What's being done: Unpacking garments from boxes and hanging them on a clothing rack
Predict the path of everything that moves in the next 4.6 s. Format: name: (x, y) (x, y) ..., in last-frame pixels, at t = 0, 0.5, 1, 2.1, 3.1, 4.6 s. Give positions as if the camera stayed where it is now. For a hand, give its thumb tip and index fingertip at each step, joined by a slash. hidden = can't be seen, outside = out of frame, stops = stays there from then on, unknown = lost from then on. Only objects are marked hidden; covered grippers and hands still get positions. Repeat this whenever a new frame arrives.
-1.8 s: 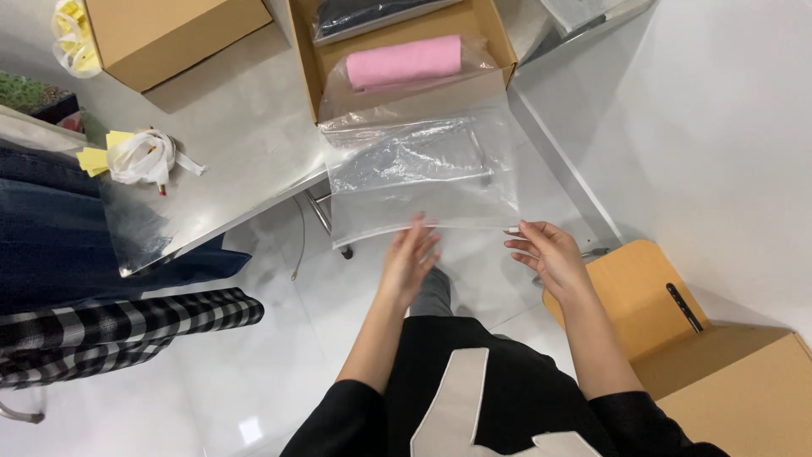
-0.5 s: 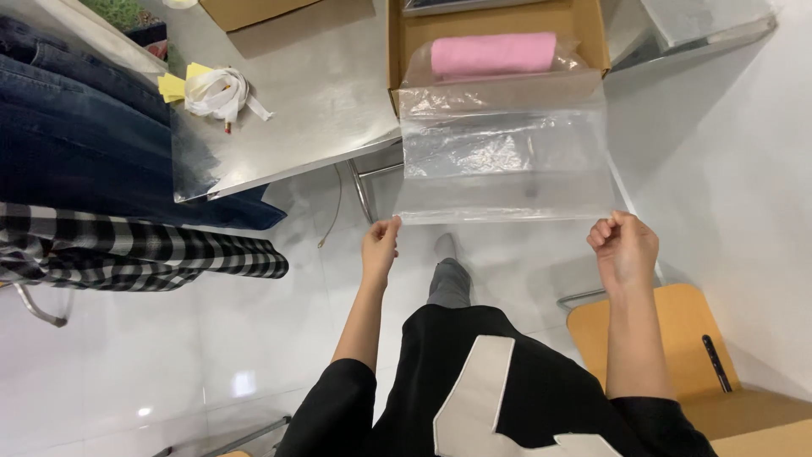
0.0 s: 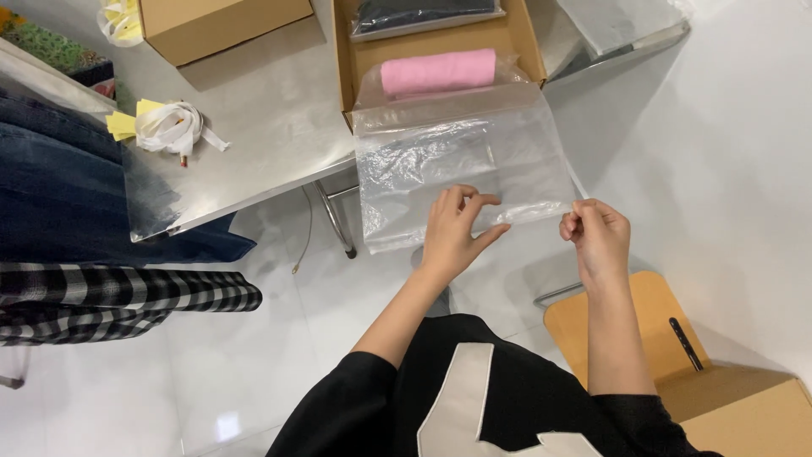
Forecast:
clear plastic zip bag: (459, 163) (461, 152) (484, 87) (495, 120) (501, 154) (487, 90)
pink T-shirt: (438, 72) (438, 72) (438, 72) (438, 72) (416, 63) outside
left hand: (503, 226)/(493, 201) (415, 201)/(415, 187) (388, 107)/(370, 107) (414, 71)/(397, 76) (388, 22)/(388, 28) outside
right hand: (575, 205)/(576, 218) (580, 208)/(580, 223) (480, 173)/(491, 135) (419, 79)/(425, 72) (431, 78)/(430, 60) outside

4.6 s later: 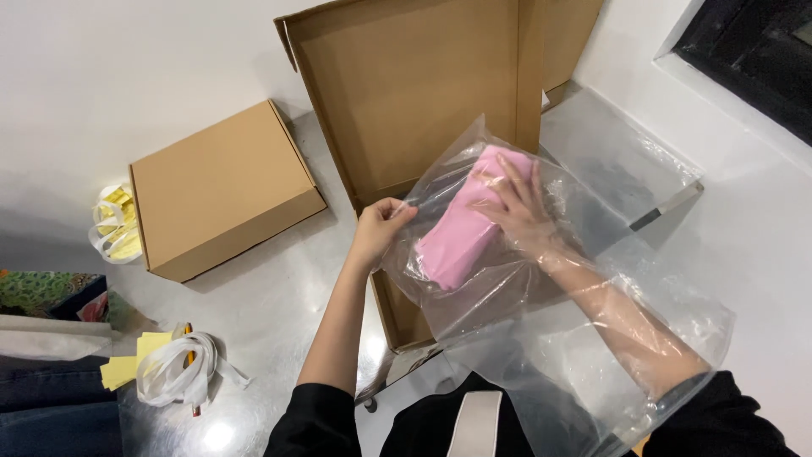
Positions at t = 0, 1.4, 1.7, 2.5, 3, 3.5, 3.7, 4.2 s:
clear plastic zip bag: (546, 298) (449, 236) stops
pink T-shirt: (472, 218) (616, 258) (631, 282) outside outside outside outside outside
left hand: (417, 212)/(413, 212) (339, 219)/(312, 200) (449, 253)/(451, 237) outside outside outside outside outside
right hand: (480, 207)/(468, 199) (610, 278)/(641, 256) (614, 298)/(637, 272) outside outside outside outside outside

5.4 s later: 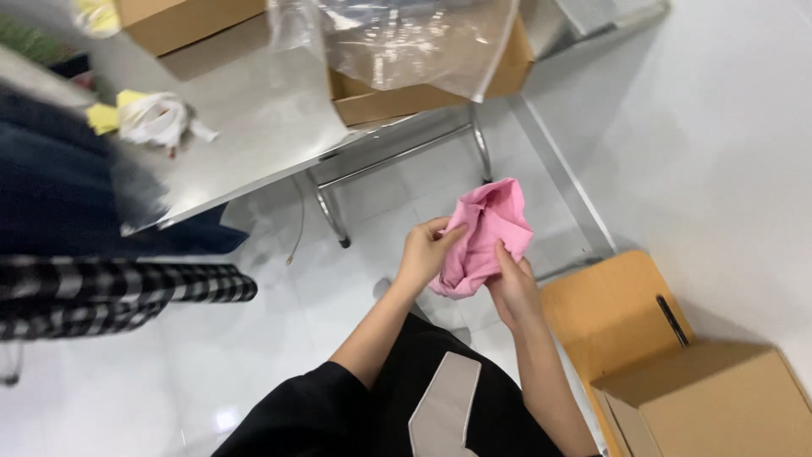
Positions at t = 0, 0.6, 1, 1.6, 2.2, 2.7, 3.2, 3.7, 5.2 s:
pink T-shirt: (482, 237) (264, 257) (105, 314) outside outside outside (141, 340) (122, 273) (97, 307)
silver metal hanger: hidden hidden hidden outside outside outside (103, 260) (51, 119) (72, 210)
left hand: (468, 230)/(468, 222) (164, 284)/(175, 273) outside outside outside outside (70, 334)/(62, 333) (62, 264)/(66, 259) outside
right hand: (499, 241)/(487, 230) (309, 208)/(297, 211) (150, 204)/(145, 216) outside outside outside (111, 244)/(92, 232) (72, 63)/(84, 102) (63, 174)/(101, 184)

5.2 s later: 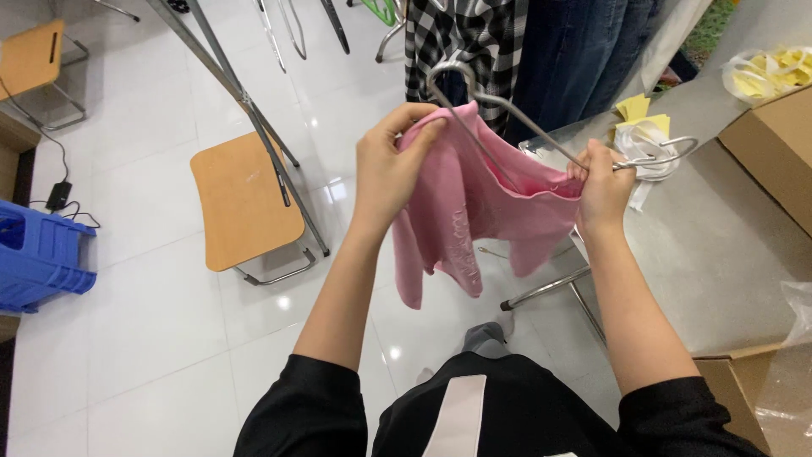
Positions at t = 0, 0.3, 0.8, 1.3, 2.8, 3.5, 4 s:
pink T-shirt: (476, 203) (481, 216) (475, 211) (493, 239) outside outside (597, 100)
silver metal hanger: (558, 159) (571, 177) (559, 188) (522, 179) outside outside hidden
left hand: (440, 121)/(445, 120) (407, 136)/(413, 134) (417, 163)/(426, 161) (424, 174)/(440, 167) (439, 49)/(438, 35) (449, 98)/(456, 89) (582, 246)/(594, 244)
right hand: (591, 142)/(585, 171) (611, 167)/(606, 194) (564, 174)/(564, 202) (523, 171)/(529, 184) outside (485, 76)/(486, 69) (606, 277)/(604, 269)

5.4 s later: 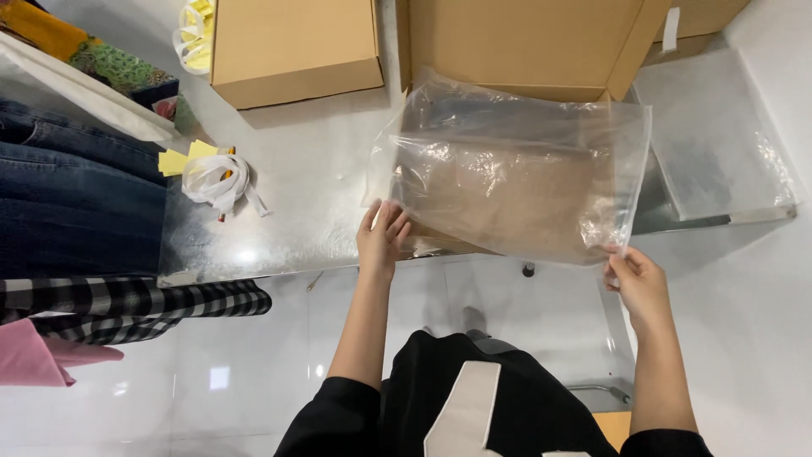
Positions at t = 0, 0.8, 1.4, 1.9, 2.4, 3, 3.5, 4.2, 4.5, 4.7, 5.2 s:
clear plastic zip bag: (514, 171) (503, 171) (506, 186) (500, 197) (493, 222) (495, 216) (502, 207) (449, 200) (457, 191) (458, 179) (453, 181)
left hand: (386, 205)/(380, 201) (352, 217)/(360, 214) (365, 194)/(367, 212) (377, 183)/(386, 198) (356, 222)/(361, 225) (357, 144)/(367, 151) (379, 119)/(383, 121) (375, 170)/(368, 176) (397, 151)/(391, 150) (410, 148)/(402, 146) (362, 170)/(359, 170)
right hand: (614, 257)/(601, 249) (626, 252)/(625, 254) (645, 239)/(648, 241) (628, 201)/(620, 214) (633, 233)/(637, 218) (650, 179)/(645, 181) (547, 131)/(552, 110) (420, 100)/(420, 107) (473, 90)/(469, 97) (509, 83)/(502, 94) (537, 99)/(532, 105)

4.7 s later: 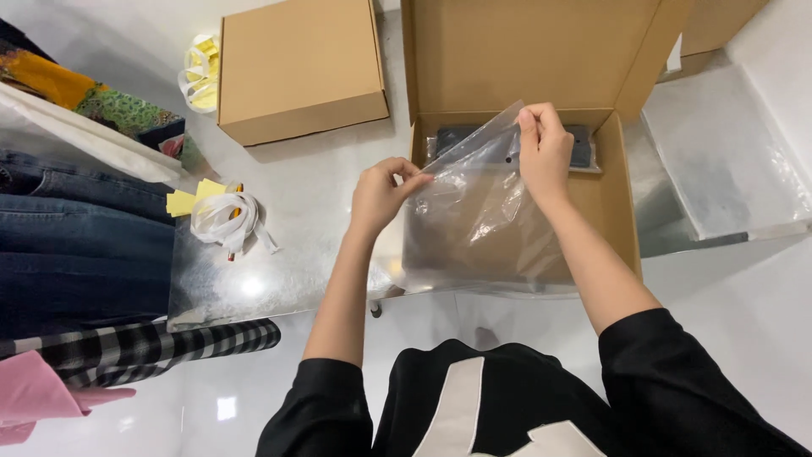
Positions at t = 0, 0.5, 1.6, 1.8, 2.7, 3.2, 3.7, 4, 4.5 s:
clear plastic zip bag: (488, 216) (477, 213) (485, 214) (490, 223) (498, 280) (496, 297) (488, 297) (486, 298) (482, 302)
left hand: (430, 181)/(422, 179) (379, 202)/(375, 201) (416, 286)/(415, 283) (430, 302)/(438, 308) (427, 347)/(413, 316) (445, 408)/(442, 401) (466, 406)/(464, 418) (466, 412)/(466, 427) (463, 410)/(464, 429)
right hand: (527, 112)/(520, 122) (552, 123)/(547, 129) (562, 138)/(552, 147) (552, 145)/(548, 148) (586, 336)/(580, 335) (613, 383)/(598, 380) (466, 411)/(463, 426) (473, 411)/(471, 430) (469, 406)/(464, 428)

